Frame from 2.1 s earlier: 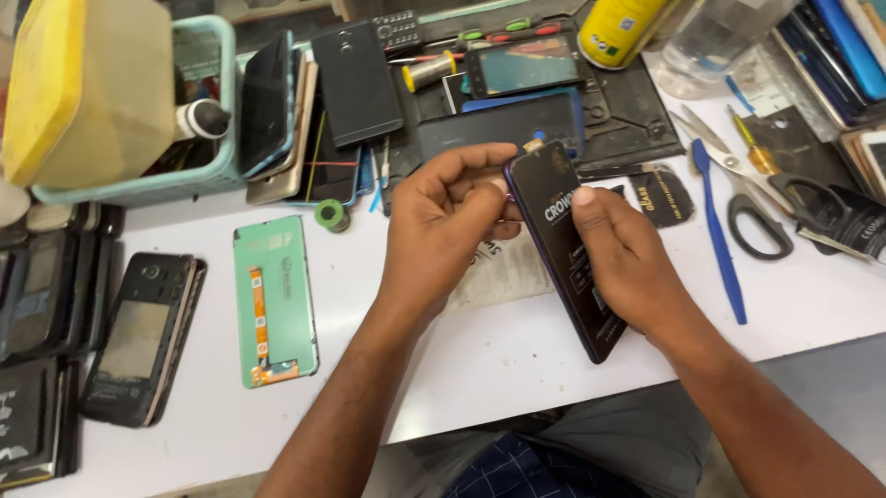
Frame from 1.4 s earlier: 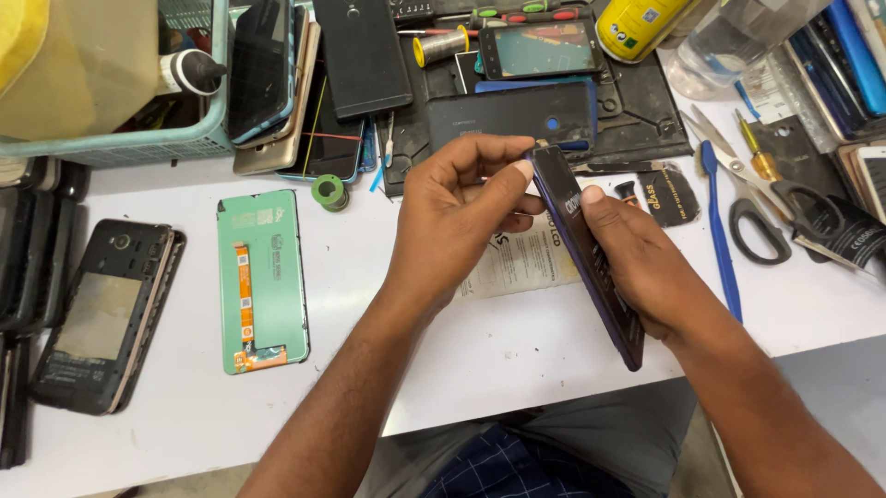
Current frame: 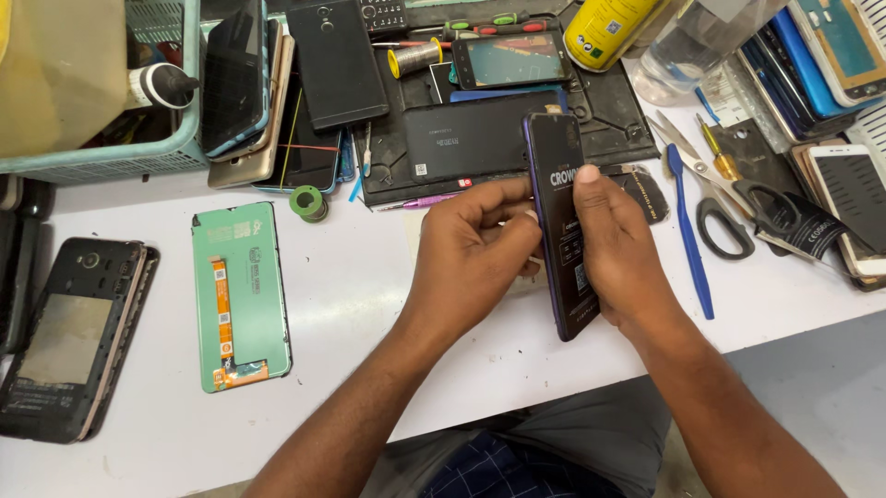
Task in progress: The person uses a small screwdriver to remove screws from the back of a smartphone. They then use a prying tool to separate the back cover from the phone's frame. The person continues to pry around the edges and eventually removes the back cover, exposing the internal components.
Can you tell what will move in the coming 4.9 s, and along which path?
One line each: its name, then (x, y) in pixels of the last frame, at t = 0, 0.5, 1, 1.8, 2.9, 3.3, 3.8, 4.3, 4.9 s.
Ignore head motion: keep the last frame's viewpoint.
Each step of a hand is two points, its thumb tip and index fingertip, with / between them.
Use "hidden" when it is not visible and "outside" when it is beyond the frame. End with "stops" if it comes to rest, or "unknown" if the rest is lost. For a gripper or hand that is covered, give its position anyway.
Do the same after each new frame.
black smartphone with CROWN screen film: (565, 225) (564, 222) (577, 207) (603, 181) (583, 163) (588, 157) (566, 148) (592, 230) (587, 226)
left hand: (538, 214)/(549, 184) (536, 226)/(545, 186) (552, 260)/(565, 208) (554, 270)/(566, 221) (521, 226)/(505, 161) (537, 232)/(498, 151) (503, 193)/(498, 162) (529, 218)/(537, 190) (498, 194)/(525, 163)
right hand: (592, 173)/(550, 199) (592, 171)/(549, 192) (610, 160)/(563, 177) (647, 143)/(591, 153) (640, 155)/(588, 136) (638, 153)/(595, 130) (614, 152)/(592, 134) (626, 228)/(615, 201) (587, 209)/(579, 218)

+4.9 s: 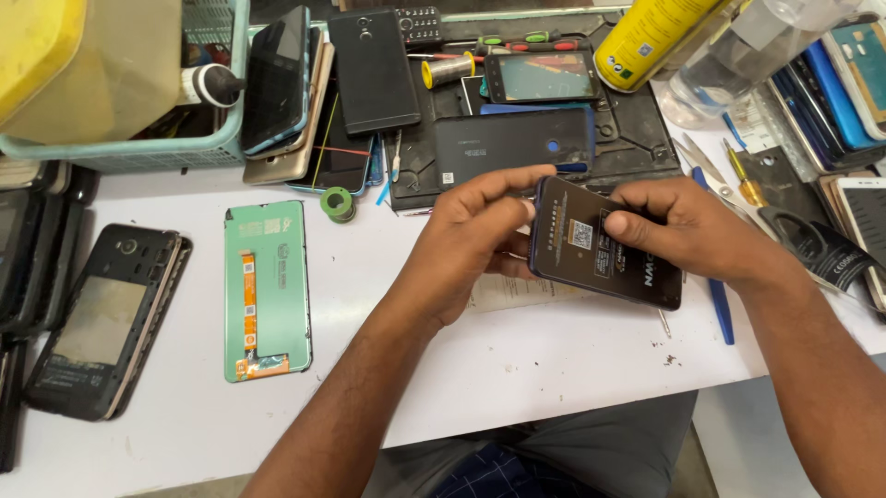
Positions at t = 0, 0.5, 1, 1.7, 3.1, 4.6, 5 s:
black smartphone with CROWN screen film: (609, 243) (605, 249) (604, 242) (599, 241) (558, 217) (544, 145) (545, 150)
left hand: (524, 206)/(552, 178) (534, 224)/(547, 186) (533, 245)/(537, 168) (517, 225)/(520, 201) (543, 235)/(513, 130) (519, 202)/(531, 169) (526, 203)/(534, 180)
right hand: (609, 226)/(600, 235) (605, 233)/(604, 243) (608, 221)/(610, 237) (609, 214)/(600, 243) (593, 190)/(546, 213) (582, 118)/(539, 156) (577, 128)/(535, 163)

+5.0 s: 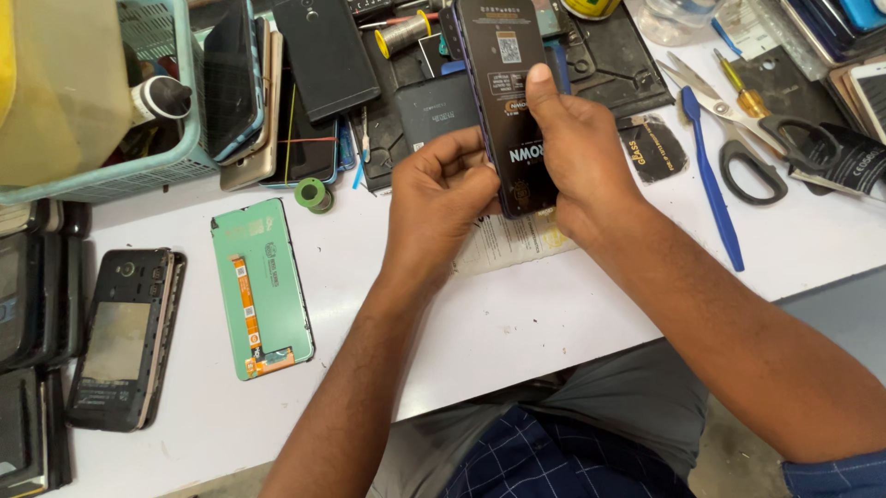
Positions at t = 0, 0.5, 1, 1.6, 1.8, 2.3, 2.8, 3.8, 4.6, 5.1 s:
black smartphone with CROWN screen film: (512, 100) (521, 96) (534, 87) (540, 85) (537, 87) (546, 82) (557, 109) (529, 158) (546, 181) (545, 182)
left hand: (499, 160)/(507, 134) (510, 187)/(509, 117) (508, 180)/(493, 112) (483, 174)/(483, 121) (479, 177)/(480, 119) (509, 183)/(479, 100) (438, 145)/(441, 110) (457, 121)/(447, 68) (441, 139)/(455, 122) (479, 163)/(471, 74)
right hand: (542, 70)/(507, 116) (551, 62)/(518, 109) (566, 60)/(522, 102) (573, 77)/(530, 90) (573, 82)/(531, 87) (577, 85)/(530, 86) (583, 91)/(547, 113) (552, 129)/(522, 153) (562, 146)/(540, 172) (554, 144)/(532, 176)

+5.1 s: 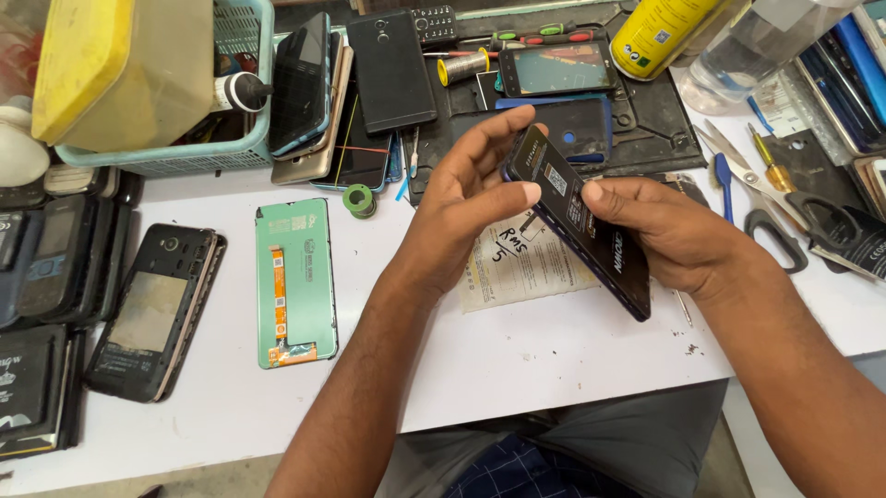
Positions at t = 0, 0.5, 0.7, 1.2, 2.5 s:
black smartphone with CROWN screen film: (580, 221) (588, 228) (583, 233) (557, 247) (558, 245)
left hand: (528, 194)/(529, 112) (524, 251)/(527, 127) (511, 278)/(522, 153) (495, 295)/(486, 202) (456, 230)/(436, 194)
right hand: (592, 187)/(565, 213) (589, 196)/(571, 225) (574, 213)/(569, 230) (536, 236)/(550, 219) (608, 196)/(611, 164)

